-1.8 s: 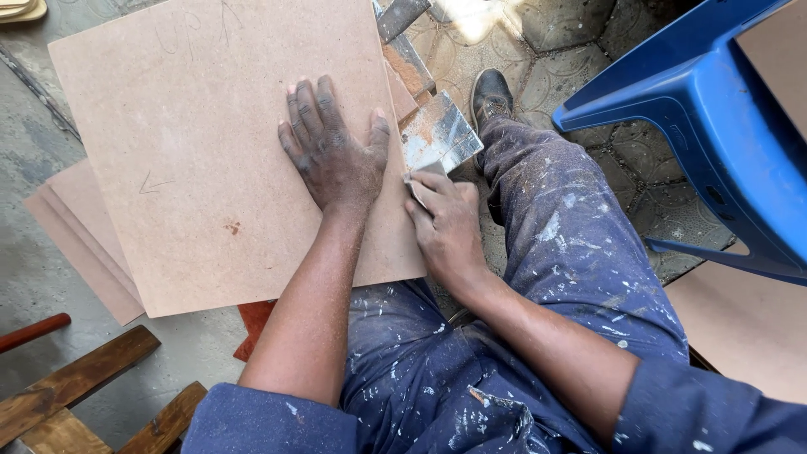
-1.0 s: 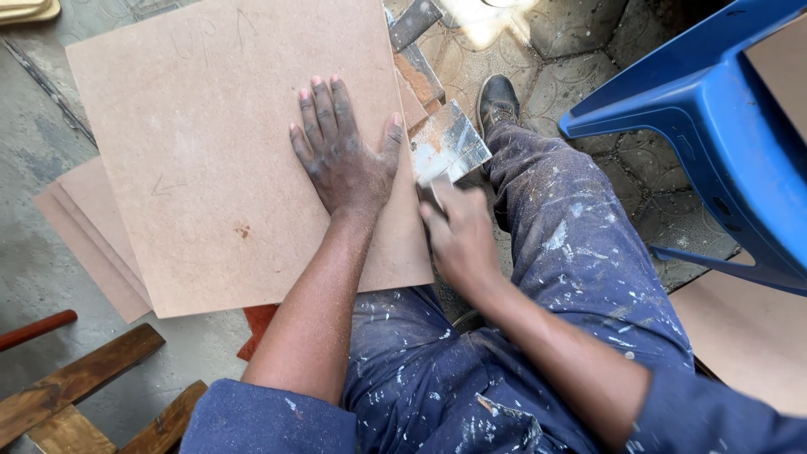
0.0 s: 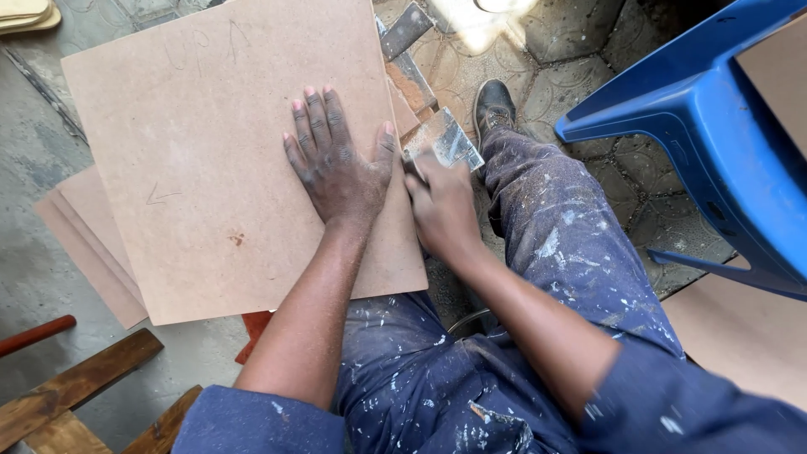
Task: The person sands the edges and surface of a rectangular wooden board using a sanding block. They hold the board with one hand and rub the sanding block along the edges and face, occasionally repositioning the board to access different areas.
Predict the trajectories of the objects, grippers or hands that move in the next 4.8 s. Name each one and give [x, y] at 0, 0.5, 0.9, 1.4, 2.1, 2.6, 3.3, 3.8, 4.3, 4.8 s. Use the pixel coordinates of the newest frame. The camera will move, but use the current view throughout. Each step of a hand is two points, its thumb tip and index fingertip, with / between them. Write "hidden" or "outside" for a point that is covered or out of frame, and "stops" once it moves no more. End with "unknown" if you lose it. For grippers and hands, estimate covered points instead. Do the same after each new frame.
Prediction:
dark sandpaper sanding block: [417, 170] [432, 213] [439, 249] [444, 216] [433, 232] [426, 202] [422, 178] [431, 218] [430, 220] [420, 174]
right hand: [410, 180]/[405, 180] [424, 232]/[432, 179] [409, 267]/[399, 229] [434, 223]/[434, 205] [426, 239]/[428, 239] [412, 209]/[419, 208] [411, 189]/[413, 181] [420, 228]/[423, 229] [419, 228]/[423, 233] [411, 186]/[410, 191]

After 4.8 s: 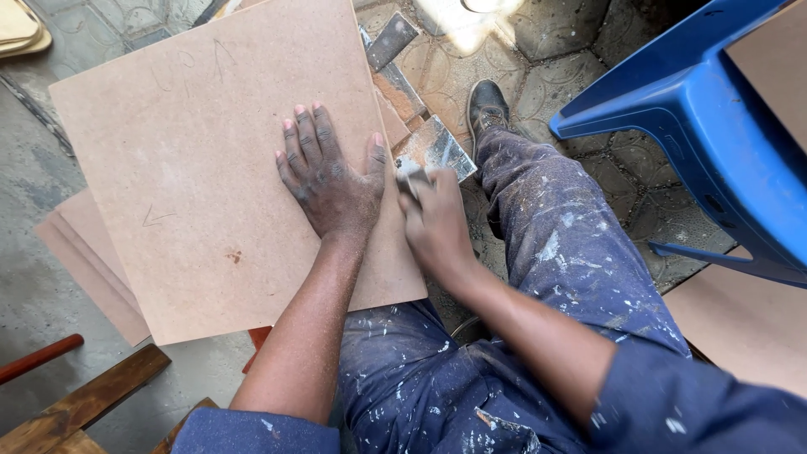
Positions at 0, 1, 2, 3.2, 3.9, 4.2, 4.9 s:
dark sandpaper sanding block: [412, 184] [417, 207] [422, 227] [414, 194] [425, 230] [416, 199] [430, 235]
right hand: [404, 197]/[403, 201] [400, 214]/[403, 213] [407, 243]/[411, 241] [398, 202]/[404, 198] [413, 244]/[426, 249] [406, 213]/[413, 207] [423, 251]/[421, 253]

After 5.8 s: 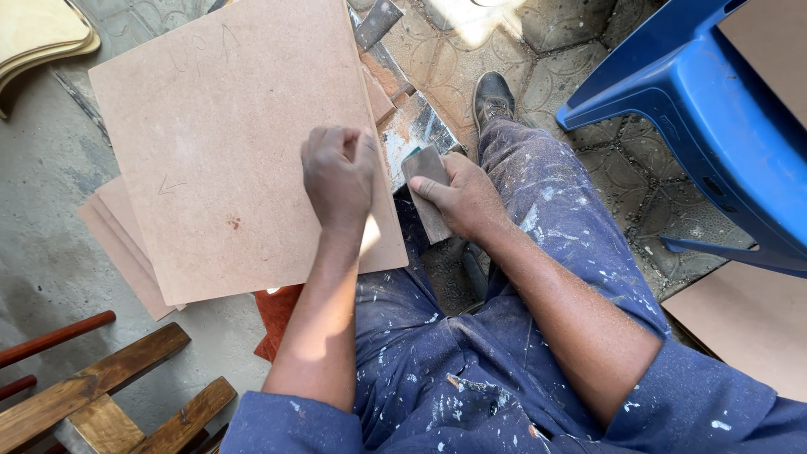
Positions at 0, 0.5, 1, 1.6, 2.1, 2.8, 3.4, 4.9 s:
dark sandpaper sanding block: [427, 192] [420, 241] [418, 224] [422, 234] [423, 235] [432, 262] stops
left hand: [364, 133]/[360, 139] [365, 152]/[366, 197] [369, 149]/[368, 194] [375, 149]/[370, 195] [378, 147]/[370, 190] stops
right hand: [415, 184]/[425, 183] [402, 237]/[423, 227] [403, 218]/[420, 212] [408, 228]/[424, 221] [413, 229]/[425, 222] [417, 252]/[435, 251] stops

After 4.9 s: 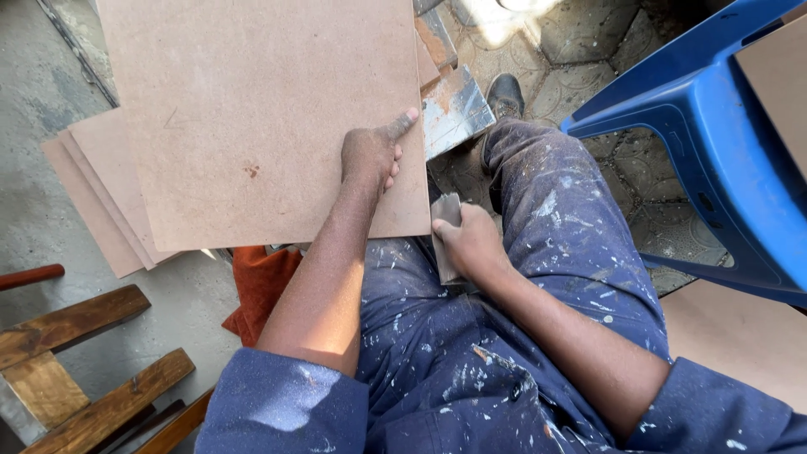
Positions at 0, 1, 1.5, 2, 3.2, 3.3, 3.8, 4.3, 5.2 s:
dark sandpaper sanding block: [448, 236] [444, 208] [444, 222] [452, 178] [450, 175] [450, 175] [456, 178] [458, 184] [453, 179]
left hand: [416, 115]/[402, 158] [409, 131]/[409, 158] [402, 135]/[409, 158] [407, 151]/[400, 166] [427, 210]/[419, 201] [429, 215]/[417, 200] [422, 161]/[406, 163] [422, 166]/[406, 166] [419, 157]/[404, 159]
right hand: [437, 221]/[449, 229] [434, 193]/[443, 197] [429, 212]/[436, 219] [438, 166]/[449, 173] [431, 156]/[444, 170] [429, 161]/[445, 172] [435, 162]/[453, 170] [440, 169]/[456, 177] [439, 163]/[446, 175]

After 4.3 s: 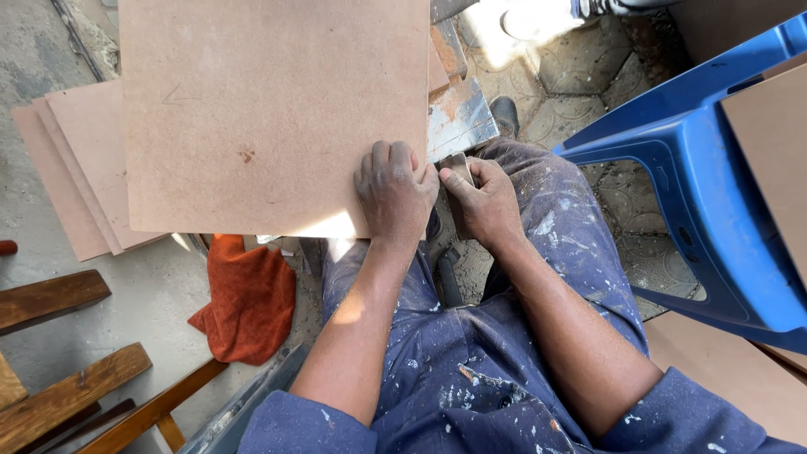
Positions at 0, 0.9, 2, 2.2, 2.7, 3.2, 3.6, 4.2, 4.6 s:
square MDF board with pencil arrows: [276, 95] [272, 88] [273, 87] [270, 86] [270, 86] [274, 82] [272, 91] [311, 112] [313, 110]
dark sandpaper sanding block: [458, 193] [456, 186] [441, 224] [441, 230] [439, 197] [465, 177] [470, 166] [483, 132] [501, 139]
left hand: [425, 170]/[411, 168] [424, 161]/[409, 161] [418, 166]/[402, 123] [416, 166]/[400, 124] [419, 167]/[400, 123] [430, 144]/[405, 93] [419, 161]/[409, 87] [449, 185]/[455, 118] [454, 127]/[468, 66]
right hand: [443, 176]/[456, 186] [444, 169]/[449, 182] [429, 212]/[438, 215] [426, 223]/[437, 229] [429, 187]/[435, 194] [446, 160]/[458, 154] [454, 144]/[463, 142] [481, 100]/[483, 105] [497, 111]/[507, 133]

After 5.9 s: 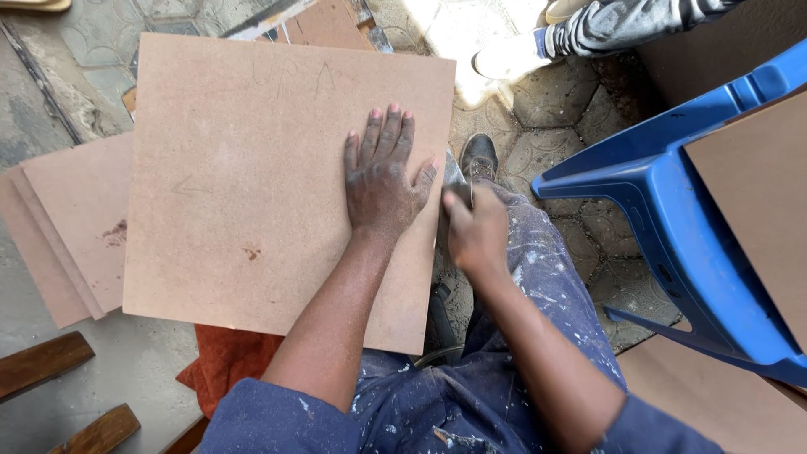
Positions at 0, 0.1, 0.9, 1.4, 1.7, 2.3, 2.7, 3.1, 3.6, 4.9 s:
dark sandpaper sanding block: [455, 208] [458, 181] [482, 207] [464, 239] [459, 194] [462, 186] [462, 225] [459, 243] [503, 213] [491, 212]
left hand: [434, 162]/[410, 116] [433, 162]/[409, 115] [447, 153]/[423, 115] [420, 172]/[418, 189] [429, 156]/[407, 185] [429, 159]/[404, 188] [427, 159]/[404, 188] [430, 161]/[406, 190] [431, 203]/[416, 206] [443, 152]/[430, 153]
right hand: [449, 195]/[451, 197] [455, 166]/[457, 171] [467, 194]/[484, 172] [460, 218]/[455, 222] [435, 193]/[439, 174] [447, 174]/[447, 179] [444, 198]/[442, 210] [444, 218]/[437, 229] [498, 196]/[485, 205] [490, 194]/[482, 189]

